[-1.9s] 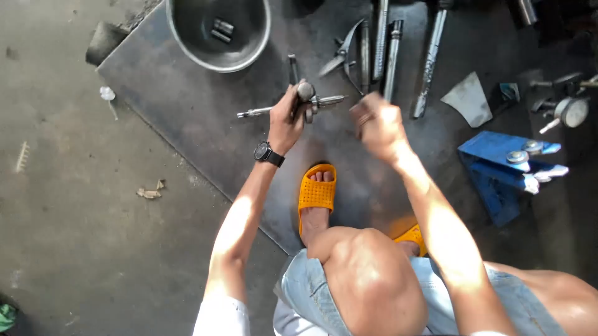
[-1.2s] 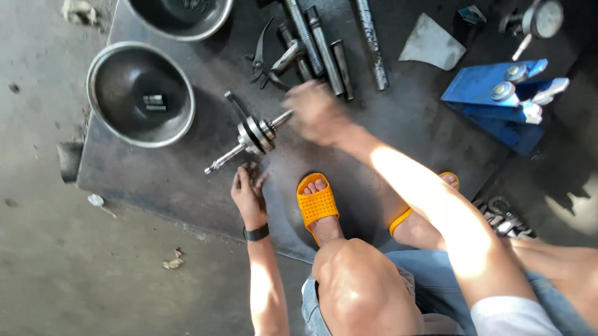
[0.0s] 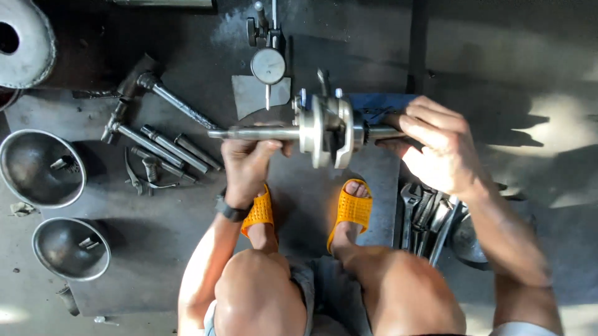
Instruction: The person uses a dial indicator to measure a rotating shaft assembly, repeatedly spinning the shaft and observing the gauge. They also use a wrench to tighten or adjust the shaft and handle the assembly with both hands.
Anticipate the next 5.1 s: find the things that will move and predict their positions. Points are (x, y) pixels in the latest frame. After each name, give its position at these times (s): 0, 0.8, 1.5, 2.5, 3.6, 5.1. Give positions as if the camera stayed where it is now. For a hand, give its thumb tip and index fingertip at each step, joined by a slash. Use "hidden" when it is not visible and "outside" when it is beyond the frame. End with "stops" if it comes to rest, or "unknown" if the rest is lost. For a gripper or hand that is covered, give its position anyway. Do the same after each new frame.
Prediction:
steel crankshaft with connecting rod: (326, 132) (322, 113) (326, 117) (330, 120) (332, 119) (326, 118)
left hand: (282, 139)/(287, 129) (287, 121)/(287, 114) (291, 168)/(294, 165) (291, 168)/(295, 167) (288, 170)/(293, 168) (269, 53)/(253, 17)
right hand: (382, 137)/(402, 134) (355, 119)/(360, 113) (369, 112)/(376, 126) (372, 119)/(377, 123) (378, 124)/(376, 115) (387, 106)/(378, 108)

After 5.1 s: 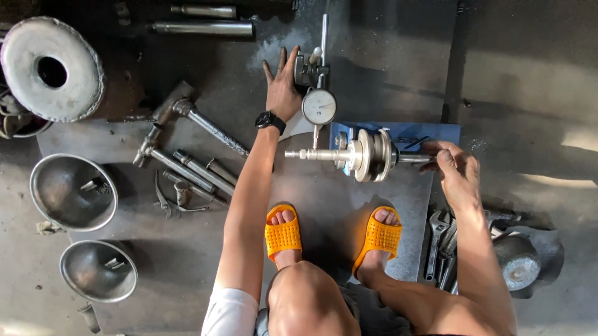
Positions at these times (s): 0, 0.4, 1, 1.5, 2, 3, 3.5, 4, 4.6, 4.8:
left hand: (308, 82)/(296, 48) (305, 87)/(294, 51) (308, 86)/(294, 51) (306, 87)/(292, 51) (305, 88)/(293, 52) (305, 88)/(293, 53) (306, 89)/(294, 53) (295, 157)/(290, 142) (323, 206)/(321, 200) (321, 205)/(320, 199)
right hand: (441, 150)/(426, 147) (435, 148)/(427, 170) (419, 161)/(416, 161) (425, 156)/(416, 152) (429, 154)/(427, 153) (417, 166)/(419, 145) (421, 157)/(416, 164) (415, 167)/(422, 146) (420, 158)/(420, 161) (417, 160)/(420, 156)

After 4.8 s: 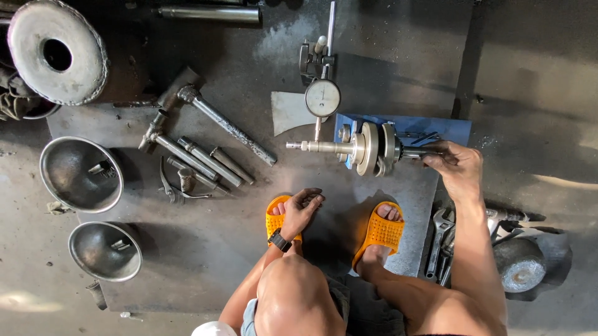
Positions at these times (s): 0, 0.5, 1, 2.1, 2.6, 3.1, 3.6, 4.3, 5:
steel crankshaft with connecting rod: (376, 149) (376, 149) (376, 149) (374, 149) (393, 185) (278, 214) (223, 201) (185, 270) (136, 236)
small steel-handled hammer: (178, 151) (178, 151) (178, 151) (178, 151) (178, 151) (178, 151) (178, 151) (192, 151) (151, 237)
left hand: (323, 197)/(322, 191) (324, 196)/(323, 191) (323, 196)/(322, 191) (328, 168)/(325, 156) (361, 197)/(357, 196) (222, 259)/(247, 171) (227, 208)/(206, 216) (165, 292)/(177, 258) (110, 251)/(121, 230)
right hand: (423, 155)/(426, 151) (421, 161)/(430, 148) (425, 155)/(426, 158) (436, 140)/(422, 125) (424, 157)/(412, 140) (315, 206)/(280, 168) (125, 231)/(136, 234) (168, 160)/(173, 152) (100, 292)/(118, 303)

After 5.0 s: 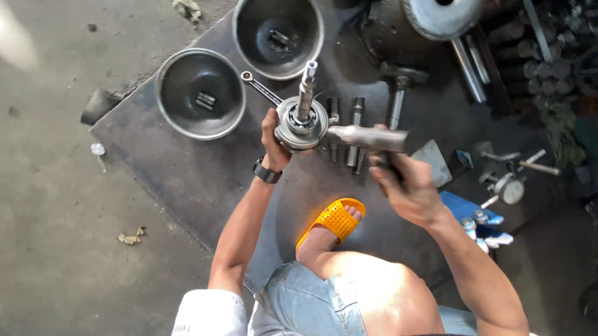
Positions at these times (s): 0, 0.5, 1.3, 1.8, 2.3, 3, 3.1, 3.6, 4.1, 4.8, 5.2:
steel crankshaft with connecting rod: (301, 123) (309, 127) (356, 141) (542, 254) (539, 269) (495, 245) (496, 244) (480, 239) (488, 241) (484, 240) (478, 239)
small steel-handled hammer: (381, 154) (473, 179) (361, 93) stops
left hand: (269, 109)/(295, 106) (279, 112)/(302, 105) (320, 122)/(362, 129) (525, 253)/(500, 256) (535, 249)/(537, 246) (484, 227)/(486, 224) (483, 225)/(482, 223) (455, 231)/(450, 223) (420, 237)/(414, 232) stops
right hand: (372, 162)/(378, 184) (468, 163)/(451, 188) (388, 141)/(384, 134) (544, 285)/(527, 253) (527, 281)/(539, 295) (496, 262)/(504, 270) (497, 260)/(504, 267) (511, 260)/(495, 275) (511, 269)/(508, 270) (506, 271)/(510, 265) (504, 268)/(501, 271)

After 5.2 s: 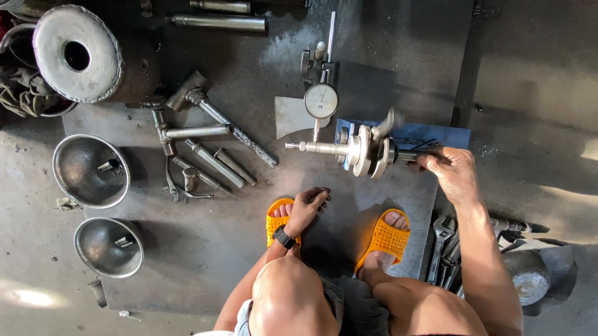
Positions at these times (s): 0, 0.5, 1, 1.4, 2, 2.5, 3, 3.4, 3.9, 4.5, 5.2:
right hand: (419, 156)/(422, 159) (427, 146)/(418, 153) (413, 167)/(420, 147) (416, 160)/(420, 159) (417, 165)/(422, 151) (438, 145)/(430, 135) (440, 149)/(424, 143) (438, 147)/(422, 148) (418, 156)/(420, 159) (431, 153)/(430, 170) (417, 158)/(419, 150)

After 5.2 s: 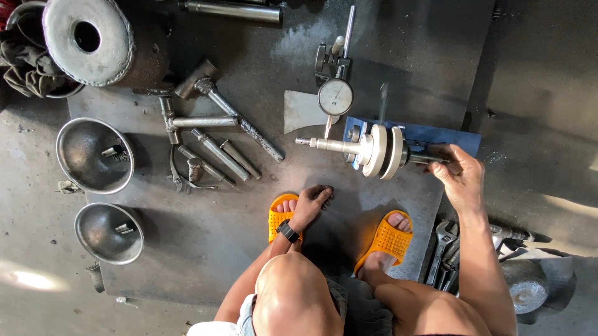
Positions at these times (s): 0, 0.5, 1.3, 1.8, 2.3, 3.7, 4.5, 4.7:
steel crankshaft with connecting rod: (382, 151) (381, 151) (380, 175) (208, 256) (179, 238) (171, 246) stops
small steel-handled hammer: (196, 121) (196, 121) (196, 121) (196, 121) (196, 121) (184, 121) (149, 281) (140, 277)
short round-headed steel chisel: (194, 169) (194, 169) (194, 169) (194, 169) (194, 169) (180, 234) (199, 220) (193, 227)
left hand: (333, 188)/(333, 190) (333, 188)/(333, 190) (327, 182)/(336, 168) (204, 271)/(200, 258) (177, 252)/(180, 246) (145, 271)/(128, 267) (169, 253)/(151, 253) (152, 258)/(139, 254)
right hand: (428, 161)/(430, 152) (432, 159)/(432, 167) (439, 180)/(442, 164) (241, 220)/(234, 219) (196, 213)/(192, 212) (195, 134)/(176, 126) (129, 298)/(115, 292) (126, 299)/(111, 289)

